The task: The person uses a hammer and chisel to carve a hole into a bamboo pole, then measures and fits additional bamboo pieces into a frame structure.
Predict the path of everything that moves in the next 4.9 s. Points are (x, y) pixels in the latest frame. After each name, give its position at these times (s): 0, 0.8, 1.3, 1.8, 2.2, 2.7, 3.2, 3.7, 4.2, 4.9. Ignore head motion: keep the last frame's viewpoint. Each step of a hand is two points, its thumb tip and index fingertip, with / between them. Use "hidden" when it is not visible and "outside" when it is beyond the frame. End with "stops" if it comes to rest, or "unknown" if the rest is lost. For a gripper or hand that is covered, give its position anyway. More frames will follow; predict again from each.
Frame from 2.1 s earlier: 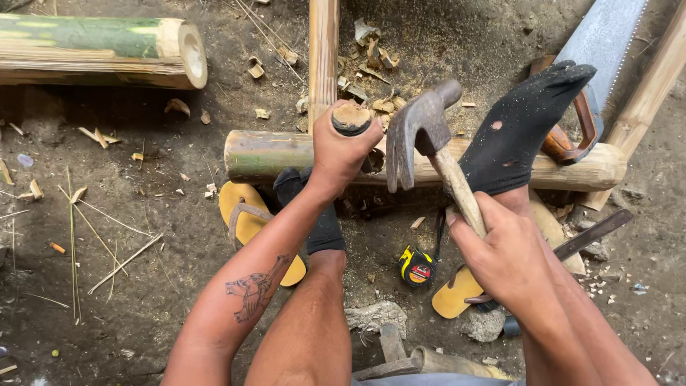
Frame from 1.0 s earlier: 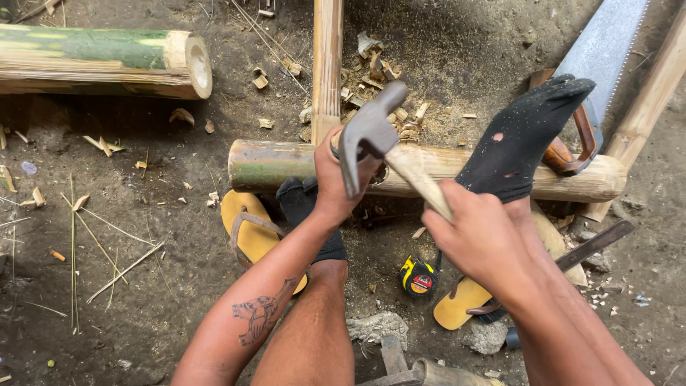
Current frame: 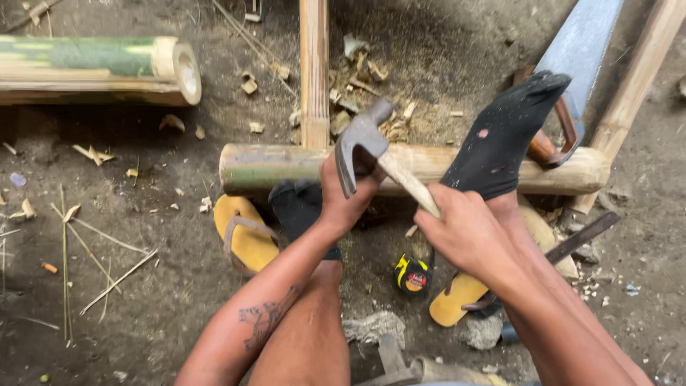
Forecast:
claw hammer with wooden handle: (397, 172) (461, 168) (411, 193) (427, 260) (409, 251) stops
chisel with black-wrapped handle: hidden (363, 134) (346, 161) (279, 100) (291, 102) (280, 99) (292, 103) (293, 108) stops
left hand: (386, 158)/(371, 144) (386, 138)/(373, 131) (386, 156)/(367, 133) (316, 85)/(295, 80) (327, 89)/(308, 87) (318, 84)/(299, 84) (324, 93)/(303, 89) (324, 94)/(303, 90) stops
right hand: (416, 205)/(428, 201) (450, 217)/(453, 219) (408, 226)/(418, 229) (417, 266)/(422, 246) (358, 172)/(369, 166) (378, 147)/(380, 133) (357, 157)/(364, 155) (367, 163)/(361, 160) (370, 154)/(371, 137) (368, 179)/(357, 169)

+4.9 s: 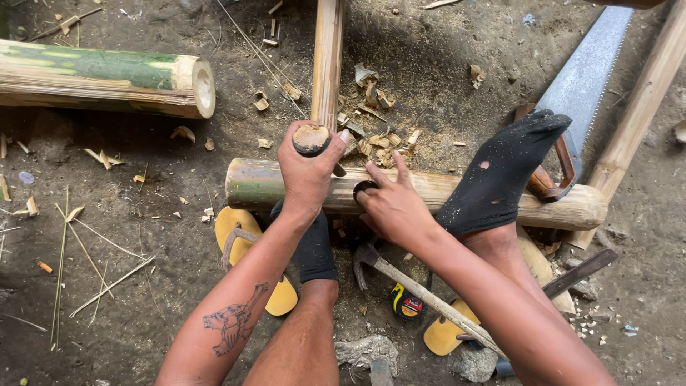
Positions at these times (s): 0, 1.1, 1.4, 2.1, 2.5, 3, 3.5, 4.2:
chisel with black-wrapped handle: (312, 142) (306, 134) (306, 134) (309, 128) (307, 132) (307, 129) (312, 130) (361, 134)
left hand: (344, 132)/(327, 128) (341, 129)/(324, 124) (341, 127)/(323, 122) (341, 125)/(325, 120) (341, 124)/(323, 119) (340, 124)/(323, 119) (343, 125)/(327, 121) (408, 132)/(385, 119)
right hand: (374, 209)/(365, 198) (376, 204)/(363, 189) (371, 202)/(369, 191) (370, 219)/(358, 189) (366, 205)/(368, 200) (375, 211)/(369, 186) (372, 210)/(361, 190) (429, 217)/(467, 172)

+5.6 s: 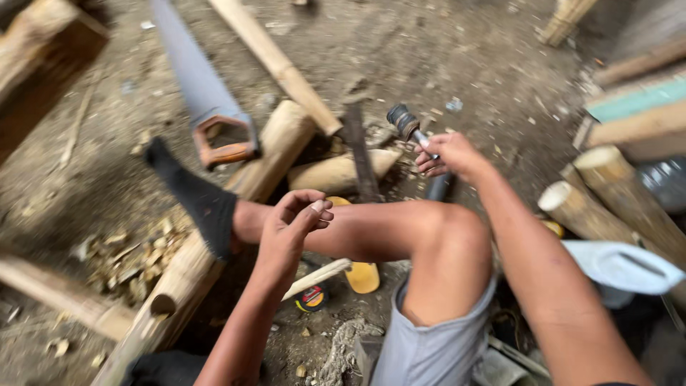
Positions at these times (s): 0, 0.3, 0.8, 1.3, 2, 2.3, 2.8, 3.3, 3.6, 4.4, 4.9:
claw hammer with wooden handle: (305, 282) (305, 282) (305, 282) (305, 282) (305, 282) (305, 282) (305, 282) (282, 327) (254, 319) outside hidden
chisel with black-wrapped handle: (413, 131) (475, 200) (449, 210) hidden hidden hidden hidden hidden hidden hidden hidden
long thin bamboo pole: (263, 48) (263, 48) (263, 48) (263, 48) outside (128, 100) (17, 249) (4, 291) (14, 307) outside hidden
left hand: (317, 206)/(321, 198) (384, 184)/(388, 176) (373, 190)/(380, 184) (293, 202)/(297, 194) (210, 235)/(218, 226) (79, 263)/(82, 248) outside outside outside unknown
right hand: (426, 144)/(420, 152) (472, 210)/(469, 216) (446, 228)/(461, 220) (342, 138)/(336, 122) (245, 105)/(253, 104) (196, 330)/(207, 286) outside/(148, 370) (280, 347)/(272, 333) (254, 353)/(258, 336) outside unknown

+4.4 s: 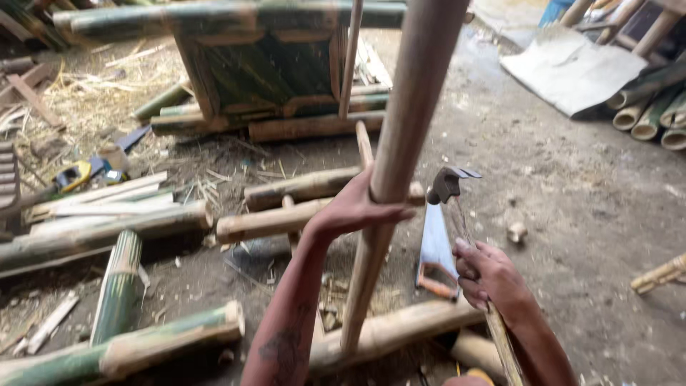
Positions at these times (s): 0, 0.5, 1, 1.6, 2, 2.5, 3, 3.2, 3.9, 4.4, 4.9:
claw hammer with wooden handle: (467, 241) (559, 130) hidden hidden hidden outside hidden hidden hidden hidden hidden
long thin bamboo pole: (388, 193) (440, 37) outside outside outside outside outside hidden hidden hidden hidden
right hand: (463, 243)/(462, 257) (676, 5)/(640, 71) unknown

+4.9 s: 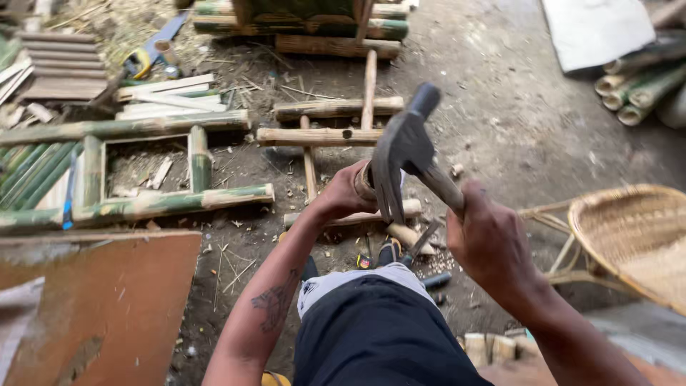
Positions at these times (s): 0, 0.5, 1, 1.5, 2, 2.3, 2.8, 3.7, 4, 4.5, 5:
claw hammer with wooden handle: (437, 180) (485, 186) (525, 259) (579, 271) (636, 261) (673, 259) (685, 263) (669, 234) (667, 210) (635, 165) (472, 105)
long thin bamboo pole: (364, 182) (412, 206) stops
woven wicker chair: (635, 247) (635, 247) (635, 247) (635, 247) (635, 247) (589, 258) (571, 225) (677, 261) (538, 262) stops
left hand: (386, 206)/(389, 163) (391, 203)/(360, 186) (513, 241)/(503, 242) (603, 263)/(602, 261) (659, 270)/(654, 269) outside outside (683, 224)/(677, 221) (678, 187)/(664, 190) (558, 186)/(556, 182) (458, 175)/(457, 176)
right hand: (451, 206)/(461, 202) (491, 207)/(497, 205) (516, 267)/(508, 273) (642, 287)/(624, 285) (682, 278)/(673, 276) outside outside/(680, 267) outside outside/(672, 215) (639, 182)/(635, 181) (475, 110)/(473, 106)

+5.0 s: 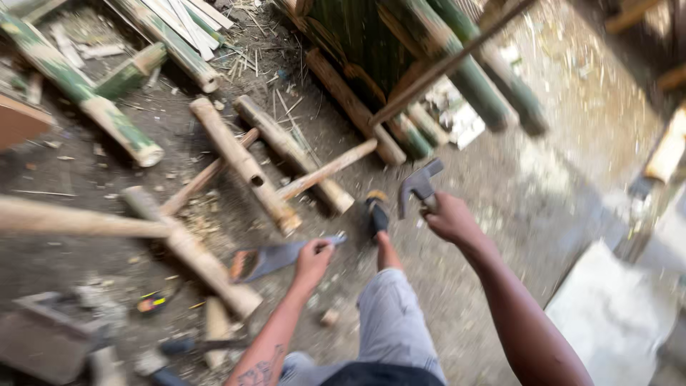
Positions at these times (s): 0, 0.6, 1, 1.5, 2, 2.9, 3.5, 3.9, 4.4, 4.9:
claw hammer with wooden handle: (431, 202) (427, 134) (442, 134) (458, 157) (449, 175) (416, 235) (360, 235) (264, 246) (122, 242) (101, 234)
bamboo frame with crossbar, open hole and upright pole: (327, 169) (353, 187) (366, 188) (379, 219) (360, 241) (362, 281) (362, 281) (362, 281) hidden hidden
wooden club mallet: (105, 367) (105, 367) (105, 367) (105, 367) (105, 367) (105, 367) (105, 367) (105, 367) (18, 308) outside
left hand: (330, 241)/(330, 242) (334, 216)/(332, 209) (348, 224)/(349, 219) (365, 250)/(367, 246) (358, 257)/(356, 252) (362, 273)/(359, 271) (316, 290)/(315, 289) (248, 294)/(249, 294) (113, 292)/(90, 295) (88, 290)/(71, 295)
right hand: (425, 208)/(432, 205) (431, 146)/(441, 137) (441, 145)/(461, 139) (464, 167)/(480, 166) (449, 185)/(468, 184) (410, 236)/(419, 235) (366, 232)/(373, 232) (294, 246)/(297, 242) (148, 249)/(140, 243) (84, 274)/(79, 270)

